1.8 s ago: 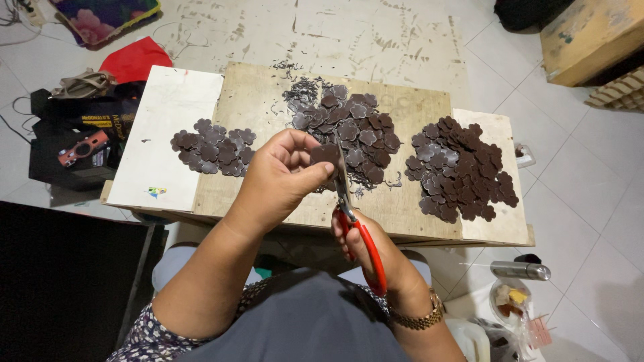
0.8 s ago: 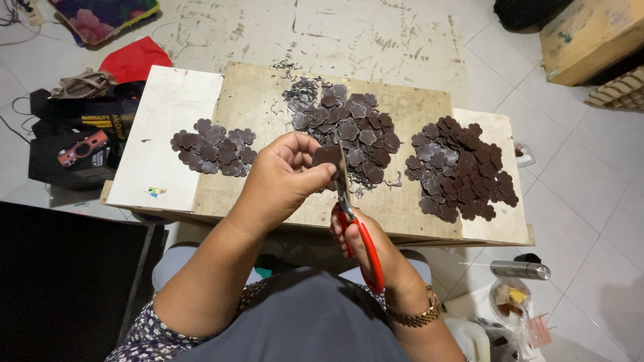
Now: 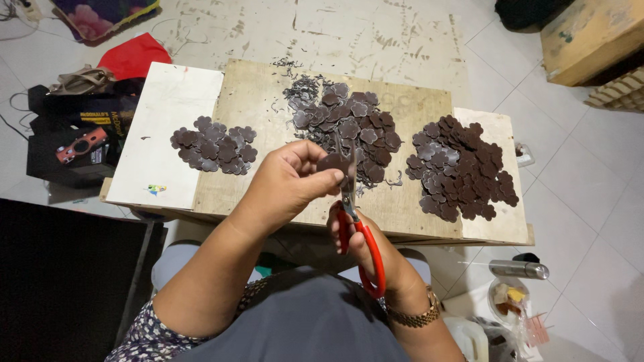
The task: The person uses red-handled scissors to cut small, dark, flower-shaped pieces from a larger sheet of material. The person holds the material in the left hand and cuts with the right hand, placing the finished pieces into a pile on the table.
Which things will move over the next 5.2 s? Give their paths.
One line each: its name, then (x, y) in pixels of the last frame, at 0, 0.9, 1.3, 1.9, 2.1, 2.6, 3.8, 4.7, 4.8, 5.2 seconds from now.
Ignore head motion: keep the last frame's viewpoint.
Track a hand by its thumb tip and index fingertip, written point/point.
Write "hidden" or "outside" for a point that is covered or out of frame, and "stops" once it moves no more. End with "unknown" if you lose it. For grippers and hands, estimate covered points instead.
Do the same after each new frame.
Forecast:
dark brown flower-shaped piece: (333, 168) (333, 169) (336, 172) (335, 168) (339, 172) (336, 170) (340, 173) (329, 171) (327, 171) (319, 166)
left hand: (336, 171)/(333, 166) (336, 174)/(336, 170) (338, 175)/(337, 173) (336, 170)/(337, 172) (340, 175)/(341, 176) (338, 172)/(338, 173) (341, 173)/(340, 173) (330, 165)/(332, 167) (329, 165)/(331, 167) (326, 163)/(327, 166)
right hand: (359, 237)/(331, 232) (364, 242)/(333, 234) (365, 240)/(334, 233) (362, 239)/(337, 235) (363, 243)/(332, 231) (363, 235)/(335, 234) (361, 222)/(340, 232) (352, 220)/(340, 236) stops

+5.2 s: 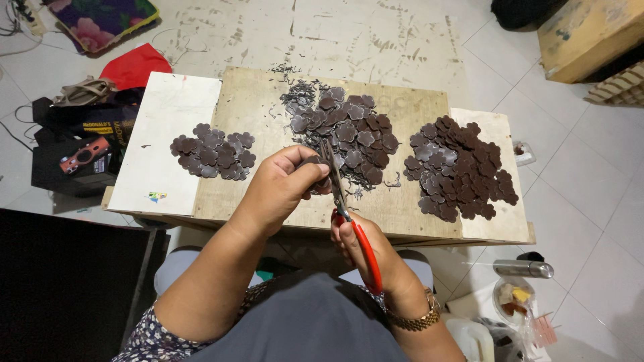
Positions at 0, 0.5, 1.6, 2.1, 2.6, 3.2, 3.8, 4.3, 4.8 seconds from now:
left hand: (323, 166)/(324, 169) (319, 164)/(321, 166) (321, 161)/(321, 155) (329, 164)/(325, 161) (325, 164)/(322, 161) (326, 167)/(323, 162) (324, 167)/(321, 160) (320, 165)/(316, 154) (318, 175)/(308, 153)
right hand: (346, 224)/(338, 242) (342, 225)/(337, 242) (340, 227)/(327, 232) (344, 222)/(328, 232) (345, 223)/(334, 239) (342, 228)/(331, 237) (347, 225)/(335, 238) (345, 226)/(334, 240) (344, 234)/(329, 237)

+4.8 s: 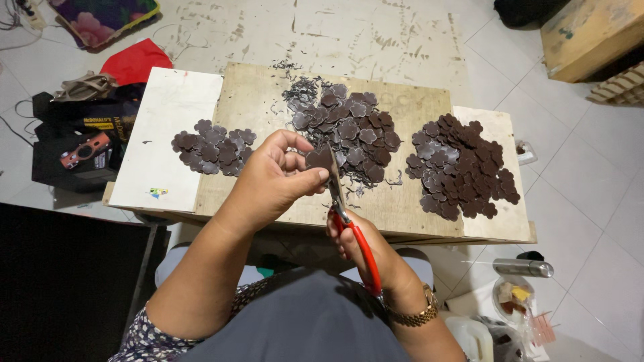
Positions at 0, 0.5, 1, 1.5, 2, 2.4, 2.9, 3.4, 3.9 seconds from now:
red-handled scissors: (343, 216) (344, 219) (343, 222) (346, 220) (348, 221) (351, 221) (350, 222) (354, 223) (357, 223)
dark brown flower-shaped piece: (319, 160) (320, 160) (322, 166) (324, 164) (329, 169) (331, 170) (334, 173) (332, 175) (337, 174)
left hand: (320, 172)/(311, 150) (320, 170)/(309, 150) (322, 176)/(311, 154) (324, 174)/(316, 161) (330, 177)/(326, 170) (333, 177)/(330, 173) (335, 179)/(329, 176) (335, 182)/(327, 178) (338, 179)/(337, 176)
right hand: (346, 232)/(331, 235) (346, 227)/(332, 238) (347, 234)/(328, 238) (349, 231)/(330, 237) (355, 240)/(334, 241) (353, 237)/(332, 232) (358, 239)/(332, 236) (356, 245)/(336, 232) (363, 243)/(337, 236)

